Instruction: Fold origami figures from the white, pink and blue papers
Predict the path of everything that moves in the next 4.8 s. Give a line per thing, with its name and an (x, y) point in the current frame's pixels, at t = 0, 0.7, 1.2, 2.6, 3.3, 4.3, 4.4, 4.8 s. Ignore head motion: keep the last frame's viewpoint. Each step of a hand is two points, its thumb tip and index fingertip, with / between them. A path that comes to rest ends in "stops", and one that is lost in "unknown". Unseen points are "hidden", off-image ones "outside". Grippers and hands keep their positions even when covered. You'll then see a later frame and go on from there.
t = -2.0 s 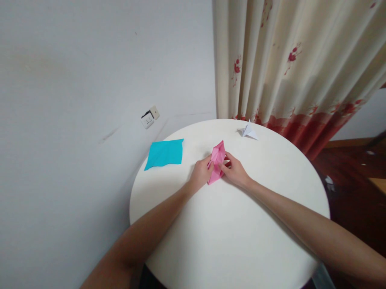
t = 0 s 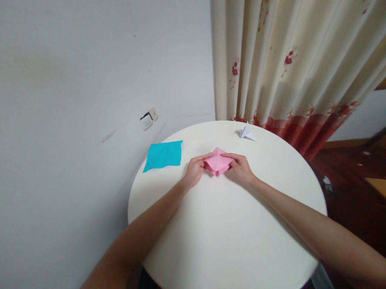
pink origami paper: (218, 162) (217, 168) (219, 165) (217, 162) (215, 175) (216, 164) stops
left hand: (208, 162)/(213, 155) (214, 161)/(216, 165) (217, 164)/(218, 162) (213, 160)/(215, 158) (213, 162)/(215, 166) (216, 164)/(218, 163) stops
right hand: (229, 163)/(220, 157) (228, 163)/(222, 151) (223, 162)/(223, 158) (224, 160)/(225, 162) (222, 166)/(222, 170) stops

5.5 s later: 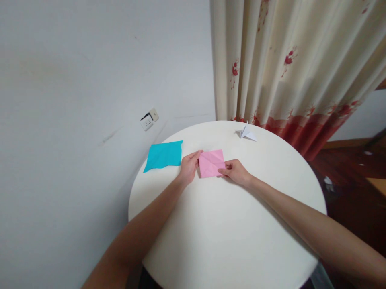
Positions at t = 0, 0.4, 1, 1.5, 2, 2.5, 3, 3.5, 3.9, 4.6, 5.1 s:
pink origami paper: (212, 163) (215, 158) (217, 160) (217, 161) (218, 162) (216, 162) (222, 162) (223, 158) stops
left hand: (202, 152)/(204, 152) (214, 161)/(213, 162) (213, 159)/(212, 158) (214, 161)/(213, 156) (214, 162)/(213, 157) (211, 158)/(210, 156) (215, 161)/(211, 152) (215, 162)/(215, 158) (216, 167)/(214, 154) stops
right hand: (217, 170)/(222, 176) (219, 165)/(222, 169) (223, 159)/(224, 163) (223, 160)/(226, 163) (223, 160)/(226, 162) (221, 161)/(225, 164) (227, 155)/(230, 161) (230, 155)/(234, 144) (228, 157)/(227, 151) (234, 154)/(228, 151) (233, 156)/(227, 151)

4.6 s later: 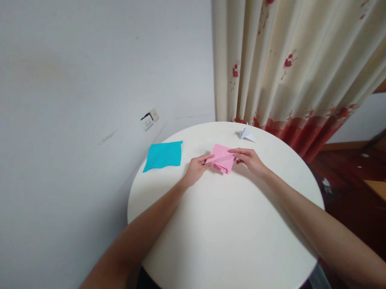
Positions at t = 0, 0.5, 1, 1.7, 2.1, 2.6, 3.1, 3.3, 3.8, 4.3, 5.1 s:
pink origami paper: (221, 159) (221, 159) (222, 159) (221, 162) (222, 163) (222, 168) (222, 162) (223, 162) (219, 166) (222, 169) (221, 164)
left hand: (215, 164)/(214, 156) (215, 166)/(213, 154) (212, 160)/(215, 158) (212, 159)/(211, 151) (214, 162)/(216, 159) (217, 166)/(219, 161) (218, 170)/(218, 156) (218, 172)/(218, 156) (215, 163)/(215, 162) stops
right hand: (234, 155)/(229, 152) (234, 157)/(228, 152) (233, 154)/(232, 158) (232, 155)/(230, 154) (229, 159)/(225, 158) (226, 167)/(220, 156) (227, 161)/(224, 154) (228, 160)/(224, 154) (223, 166)/(221, 160) (223, 165)/(228, 161) (224, 163)/(223, 158)

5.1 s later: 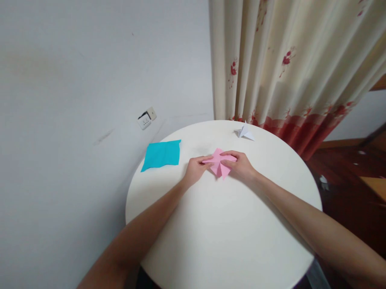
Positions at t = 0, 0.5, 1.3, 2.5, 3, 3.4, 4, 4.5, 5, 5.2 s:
pink origami paper: (219, 163) (220, 163) (218, 171) (213, 162) (210, 170) stops
left hand: (214, 163)/(213, 157) (214, 161)/(214, 164) (219, 168)/(220, 172) (210, 155)/(217, 159) (206, 154)/(214, 154) (207, 154)/(213, 155) (206, 153)/(214, 153) (206, 153)/(211, 155) stops
right hand: (222, 162)/(221, 156) (224, 158)/(226, 159) (222, 156)/(227, 167) (217, 162)/(223, 172) (215, 168)/(223, 177) stops

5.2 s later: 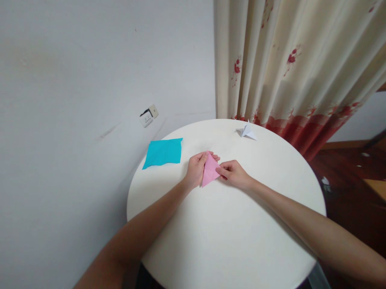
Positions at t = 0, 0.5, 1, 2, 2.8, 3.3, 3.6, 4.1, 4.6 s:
pink origami paper: (210, 169) (210, 170) (211, 170) (211, 171) (213, 176) (214, 180) (216, 173) (217, 169) (216, 163)
left hand: (209, 152)/(212, 154) (209, 153)/(214, 151) (207, 151)/(216, 154) (211, 154)/(215, 157) (218, 160)/(223, 158) (205, 150)/(215, 154) (215, 157)/(220, 163) (219, 162)/(219, 168) (215, 159)/(215, 165)
right hand: (216, 169)/(223, 178) (216, 169)/(224, 179) (216, 167)/(222, 177) (214, 168)/(221, 179) (215, 167)/(219, 179) (214, 171)/(219, 182) (217, 165)/(222, 177) (218, 161)/(224, 174) (227, 151)/(222, 168)

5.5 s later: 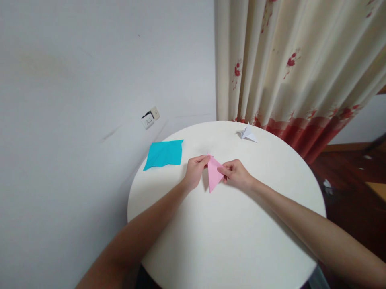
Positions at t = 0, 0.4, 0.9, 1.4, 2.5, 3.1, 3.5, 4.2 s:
pink origami paper: (215, 173) (215, 170) (218, 163) (219, 160) (221, 162) (220, 162) (217, 161) (219, 164)
left hand: (211, 158)/(213, 161) (205, 152)/(210, 156) (217, 162)/(217, 169) (217, 160)/(219, 167) (217, 161)/(224, 165) (218, 161)/(222, 165) (215, 161)/(218, 166) (218, 165)/(222, 168)
right hand: (217, 168)/(221, 178) (218, 165)/(222, 176) (225, 155)/(224, 168) (224, 157)/(225, 166) (224, 157)/(226, 166) (224, 157)/(226, 165) (227, 158)/(230, 154) (219, 162)/(222, 168)

